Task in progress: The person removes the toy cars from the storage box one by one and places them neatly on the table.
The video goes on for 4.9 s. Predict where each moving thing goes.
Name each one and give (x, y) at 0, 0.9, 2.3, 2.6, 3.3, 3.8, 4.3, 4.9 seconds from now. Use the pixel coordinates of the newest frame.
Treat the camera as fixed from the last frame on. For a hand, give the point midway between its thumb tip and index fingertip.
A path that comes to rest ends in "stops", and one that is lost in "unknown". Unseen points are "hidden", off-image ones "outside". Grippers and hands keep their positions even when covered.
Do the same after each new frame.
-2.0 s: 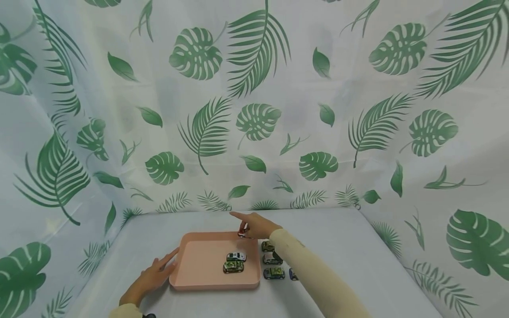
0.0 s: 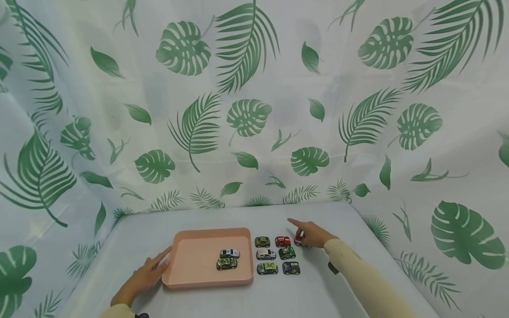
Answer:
right hand: (301, 231) (304, 232) (267, 214) (253, 217) (228, 228) (226, 235) (228, 242) (228, 244)

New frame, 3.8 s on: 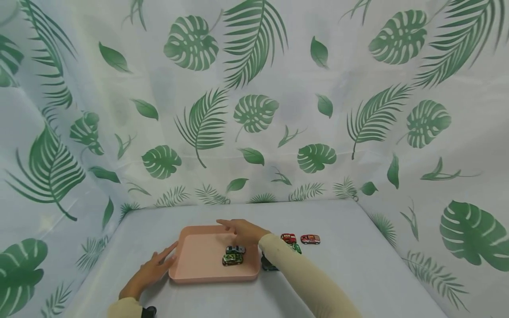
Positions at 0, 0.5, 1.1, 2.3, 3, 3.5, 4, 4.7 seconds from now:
white and green toy car: (235, 250) (233, 249) (232, 248) (238, 240) (261, 231) (280, 232) (299, 235) (309, 247)
right hand: (232, 231) (234, 238) (233, 240) (239, 234) (262, 224) (281, 224) (301, 228) (312, 240)

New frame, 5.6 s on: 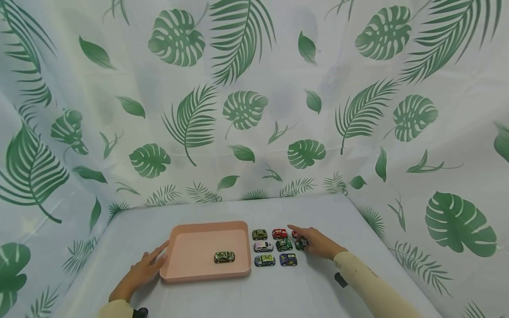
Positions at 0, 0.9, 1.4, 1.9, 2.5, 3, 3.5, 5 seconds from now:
right hand: (305, 237) (289, 221) (274, 217) (258, 217) (234, 221) (222, 226) (218, 239) (221, 244)

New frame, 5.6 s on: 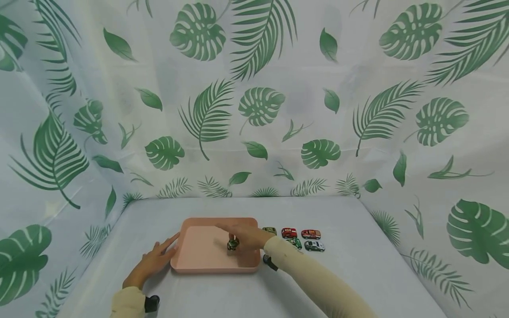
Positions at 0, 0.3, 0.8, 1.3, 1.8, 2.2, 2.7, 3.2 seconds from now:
green camouflage toy car: (232, 244) (236, 241) (252, 234) (268, 233) (287, 235) (304, 240) (316, 253) (318, 257)
right hand: (235, 237) (238, 235) (253, 228) (268, 227) (288, 228) (305, 234) (318, 246) (321, 250)

